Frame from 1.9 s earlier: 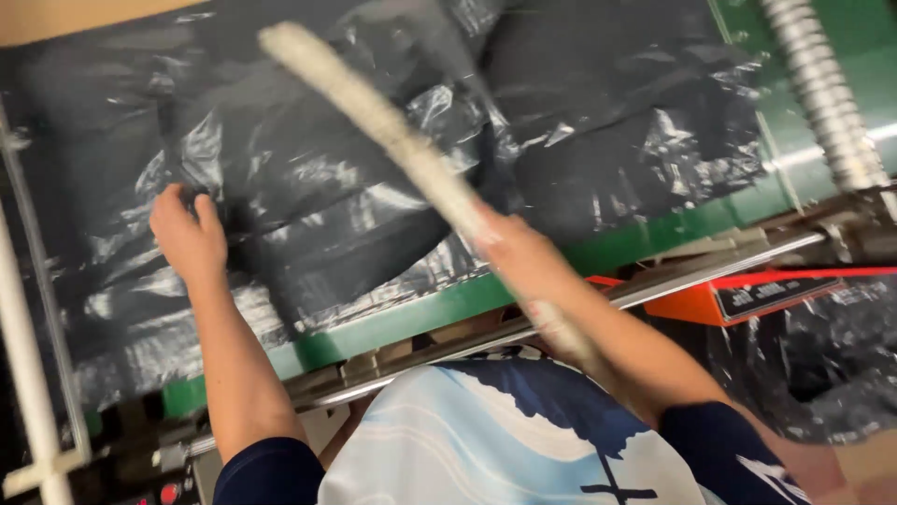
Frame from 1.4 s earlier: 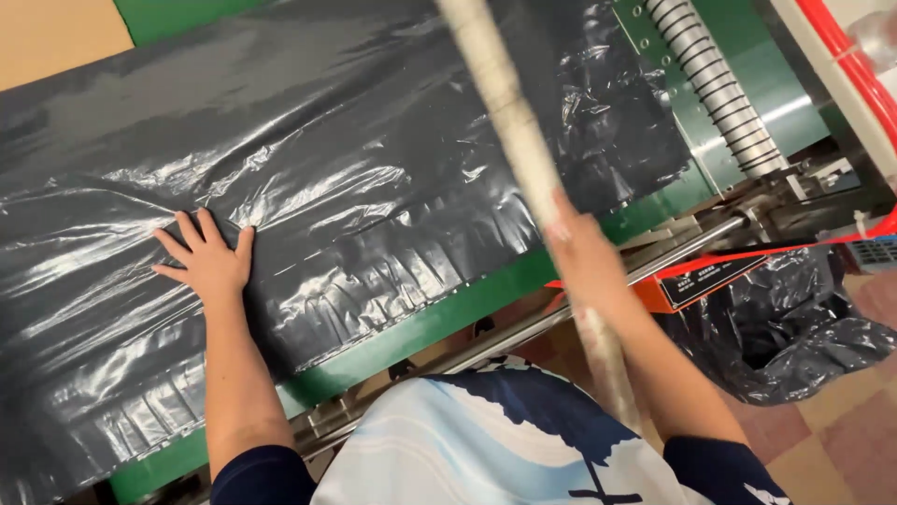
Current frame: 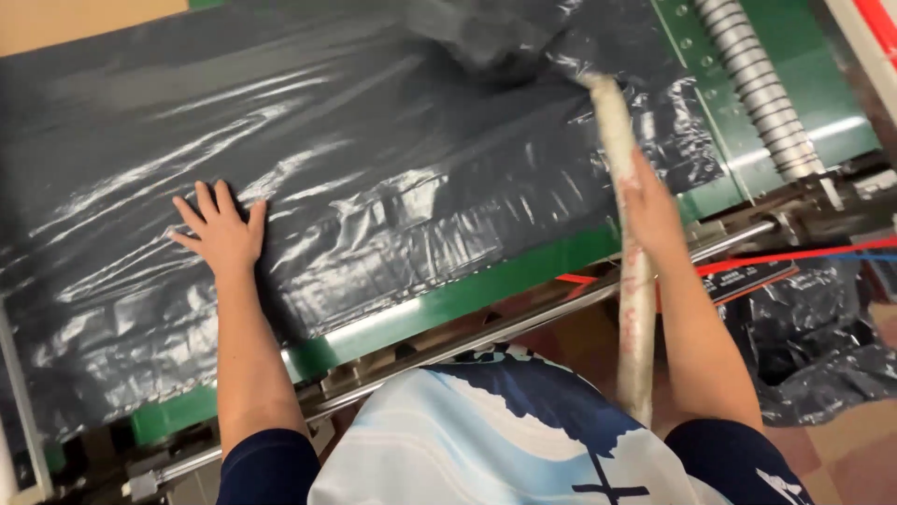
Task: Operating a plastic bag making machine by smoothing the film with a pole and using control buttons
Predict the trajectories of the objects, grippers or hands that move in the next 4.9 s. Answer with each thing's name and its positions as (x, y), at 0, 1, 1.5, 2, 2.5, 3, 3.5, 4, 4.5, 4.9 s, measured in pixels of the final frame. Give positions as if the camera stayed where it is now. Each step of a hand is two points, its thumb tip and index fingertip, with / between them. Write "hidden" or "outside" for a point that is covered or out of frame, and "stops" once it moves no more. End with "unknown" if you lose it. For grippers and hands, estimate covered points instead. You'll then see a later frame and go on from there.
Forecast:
long white wrapped pole: (621, 161) (312, 198) (485, 225) (560, 163) (583, 131) (245, 281) (640, 163) (647, 173) (236, 286) (283, 270)
black plastic bag sheet: (336, 182) (376, 163) (376, 163) hidden hidden hidden hidden hidden hidden hidden
black plastic bag sheet: hidden hidden (245, 193) (371, 161) (328, 172) (453, 135) hidden hidden hidden hidden
black plastic bag sheet: hidden hidden hidden hidden hidden (154, 199) (355, 181) (372, 176) (279, 205) (279, 205)
left hand: (261, 202)/(222, 186) (103, 243)/(65, 223) (192, 211)/(162, 199) (329, 198)/(289, 171) (282, 205)/(247, 180) (83, 274)/(77, 267) (305, 195)/(271, 169) (320, 193)/(279, 167) unknown
right hand: (633, 187)/(636, 151) (358, 246)/(326, 211) (475, 230)/(471, 210) (578, 246)/(582, 201) (589, 182)/(596, 140) (355, 314)/(334, 284) (640, 227)/(653, 181) (646, 222)/(656, 198) (384, 327)/(350, 295) (390, 321)/(361, 285)

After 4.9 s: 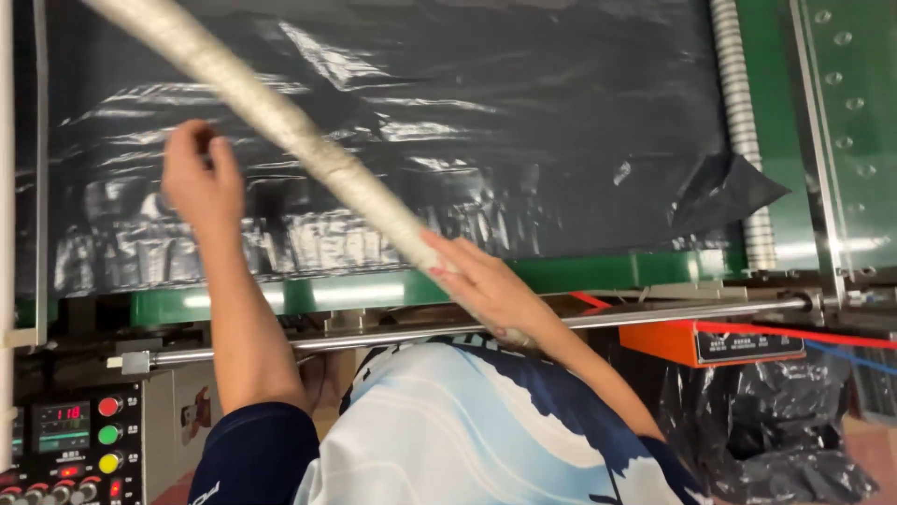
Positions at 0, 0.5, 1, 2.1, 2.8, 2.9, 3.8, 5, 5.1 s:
long white wrapped pole: (357, 189) (438, 156) (494, 137) (343, 161) (693, 184) (691, 179) (717, 107) (697, 168) (694, 138)
black plastic bag sheet: hidden hidden hidden (218, 71) (463, 133) (458, 132) (438, 121) hidden hidden
left hand: (214, 137)/(207, 122) (234, 130)/(223, 114) (241, 131)/(233, 114) (188, 119)/(169, 107) (500, 234)/(501, 185) (509, 238)/(513, 194) (521, 246)/(521, 220) (345, 103)/(316, 75) (355, 106)/(324, 76)
right hand: (444, 271)/(423, 229) (480, 244)/(471, 200) (504, 224)/(508, 183) (411, 236)/(397, 205) (700, 235)/(708, 206) (700, 229)/(706, 198) (717, 147)/(725, 116) (688, 190)/(707, 164) (665, 187)/(687, 161)

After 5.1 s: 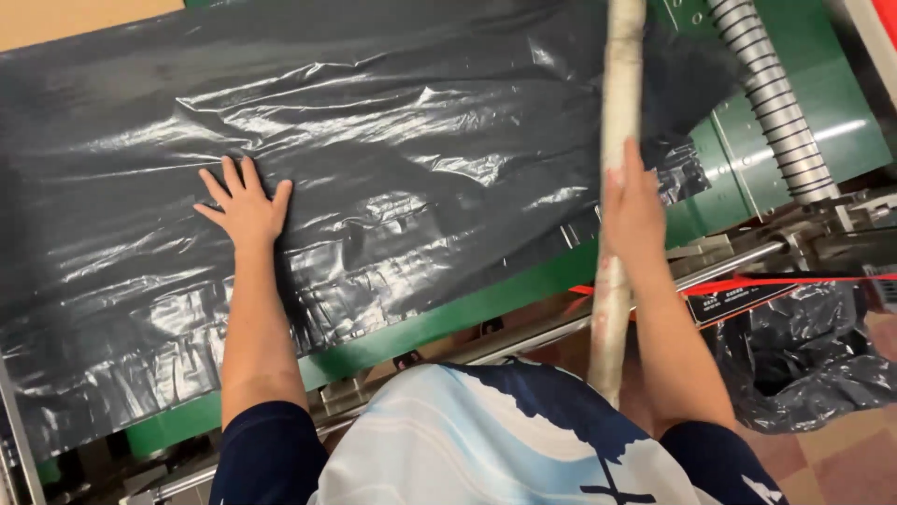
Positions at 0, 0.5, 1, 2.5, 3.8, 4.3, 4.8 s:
long white wrapped pole: (619, 126) (596, 127) (259, 297) (204, 369) (620, 140) (227, 358) (678, 191)
black plastic bag sheet: (350, 182) (348, 187) (422, 172) hidden hidden hidden hidden
black plastic bag sheet: hidden hidden hidden hidden (347, 200) (406, 185) hidden
black plastic bag sheet: hidden hidden hidden hidden hidden (73, 217) (361, 196)
left hand: (286, 183)/(247, 163) (294, 186)/(253, 161) outside (6, 319)/outside (289, 197)/(244, 166) (7, 304)/(14, 301) (262, 206)/(223, 186)
right hand: (606, 182)/(621, 149) (597, 156)/(606, 126) (392, 327)/(360, 291) (331, 380)/(296, 350) (617, 207)/(630, 161) (345, 373)/(308, 346) (666, 247)/(683, 212)

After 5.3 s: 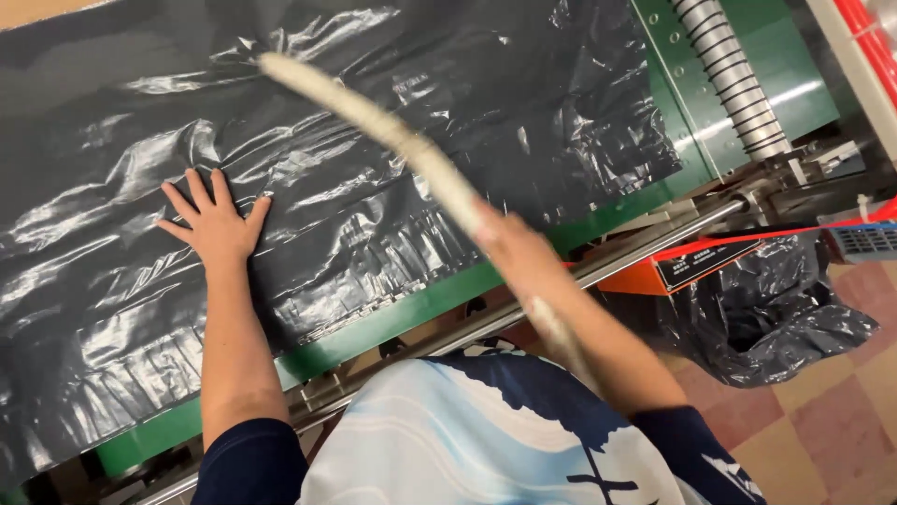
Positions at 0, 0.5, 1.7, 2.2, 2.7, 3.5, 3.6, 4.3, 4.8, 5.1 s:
long white wrapped pole: (446, 182) (383, 159) (518, 169) (259, 251) (408, 194) (587, 145) (566, 129) (336, 271) (559, 169) (603, 155)
black plastic bag sheet: (329, 196) (282, 179) hidden hidden hidden hidden hidden hidden hidden hidden
black plastic bag sheet: hidden hidden (325, 186) (266, 198) (266, 198) hidden hidden hidden hidden hidden
black plastic bag sheet: hidden hidden hidden hidden (175, 203) (307, 188) (286, 191) (477, 140) hidden hidden
black plastic bag sheet: hidden hidden hidden hidden hidden hidden hidden (138, 248) (315, 191) (298, 179)
left hand: (267, 195)/(216, 173) (96, 223)/(38, 205) (282, 208)/(239, 179) (47, 259)/outside (136, 231)/(101, 219) (264, 199)/(219, 174) (242, 199)/(197, 175) (94, 256)/(67, 245) (262, 200)/(214, 176) (393, 189)/(385, 178)
right hand: (484, 233)/(474, 199) (449, 225)/(435, 177) (542, 238)/(543, 196) (355, 306)/(340, 261) (465, 263)/(458, 226) (587, 186)/(597, 155) (567, 193)/(576, 153) (400, 306)/(378, 271) (584, 251)/(588, 197) (619, 233)/(622, 177)

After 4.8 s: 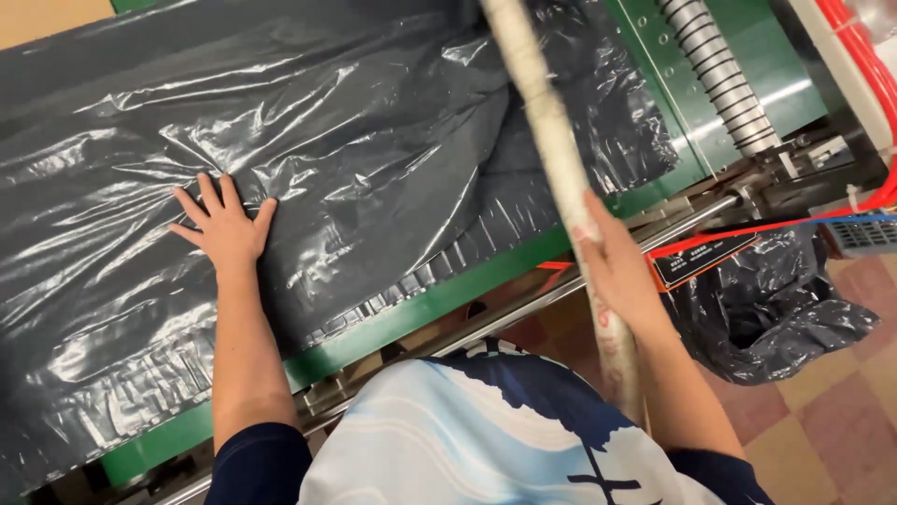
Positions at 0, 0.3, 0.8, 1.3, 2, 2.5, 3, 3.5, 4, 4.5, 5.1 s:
long white wrapped pole: (561, 161) (603, 146) (679, 130) (375, 225) (594, 131) (199, 373) (489, 184) (490, 182) (485, 153) (272, 332) (313, 252)
black plastic bag sheet: (322, 189) (306, 179) (349, 183) hidden hidden hidden hidden hidden hidden hidden hidden
black plastic bag sheet: hidden hidden hidden (342, 162) (318, 198) (326, 191) (326, 191) hidden hidden hidden hidden
black plastic bag sheet: hidden hidden hidden hidden hidden hidden (271, 202) (338, 202) (321, 214) stops
left hand: (270, 201)/(223, 179) (398, 187)/(390, 177) (529, 140)/(529, 138) (479, 340)/(495, 338) (260, 199)/(211, 179) outside (161, 237)/(137, 228) (263, 210)/(212, 193) (202, 226)/(150, 203) (81, 322)/(51, 314) (177, 303)/(161, 287)
right hand: (587, 240)/(589, 187) (621, 221)/(622, 167) (676, 219)/(686, 173) (482, 272)/(452, 243) (604, 186)/(608, 149) (333, 376)/(292, 351) (499, 237)/(483, 213) (536, 243)/(528, 204) (526, 234)/(518, 185) (393, 352)/(350, 326) (398, 318)/(377, 266)

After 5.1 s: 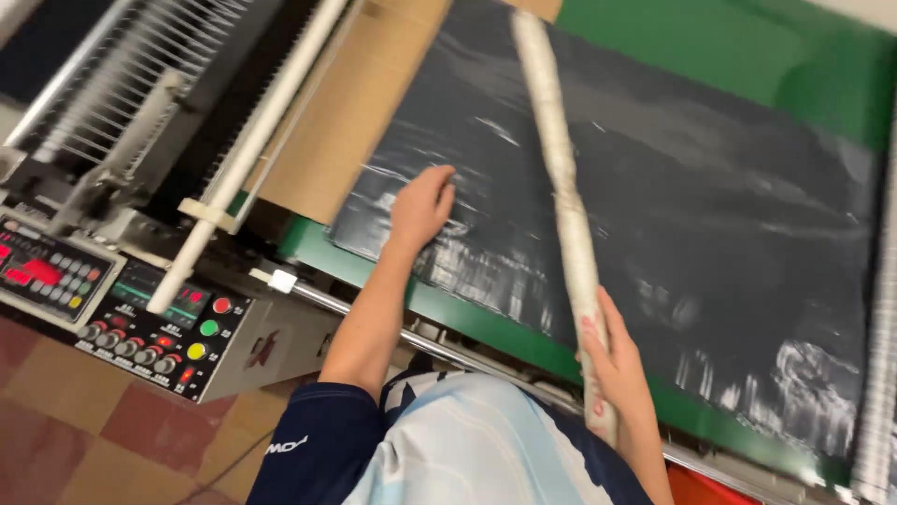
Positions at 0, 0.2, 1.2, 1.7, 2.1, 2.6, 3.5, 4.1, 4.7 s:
long white wrapped pole: (575, 238) (568, 229) (377, 216) (560, 229) (803, 394) (789, 343) (421, 257) (448, 226) (807, 368)
black plastic bag sheet: hidden hidden hidden (480, 113) (575, 201) (591, 204) (576, 211) (576, 211) hidden
black plastic bag sheet: hidden hidden hidden hidden hidden hidden hidden (466, 146) (591, 214)
left hand: (447, 187)/(450, 170) (420, 165)/(426, 152) (315, 136)/(316, 117) (418, 144)/(406, 127) (537, 222)/(534, 183) (569, 318)/(585, 278) (356, 170)/(343, 136) (392, 141)/(395, 120) (533, 195)/(514, 159)
right hand: (586, 332)/(599, 287) (579, 318)/(594, 283) (425, 293)/(422, 259) (573, 300)/(571, 271) (783, 439)/(806, 419) (783, 399)/(793, 371) (485, 338)/(464, 295) (486, 304)/(480, 267) (799, 418)/(812, 398)

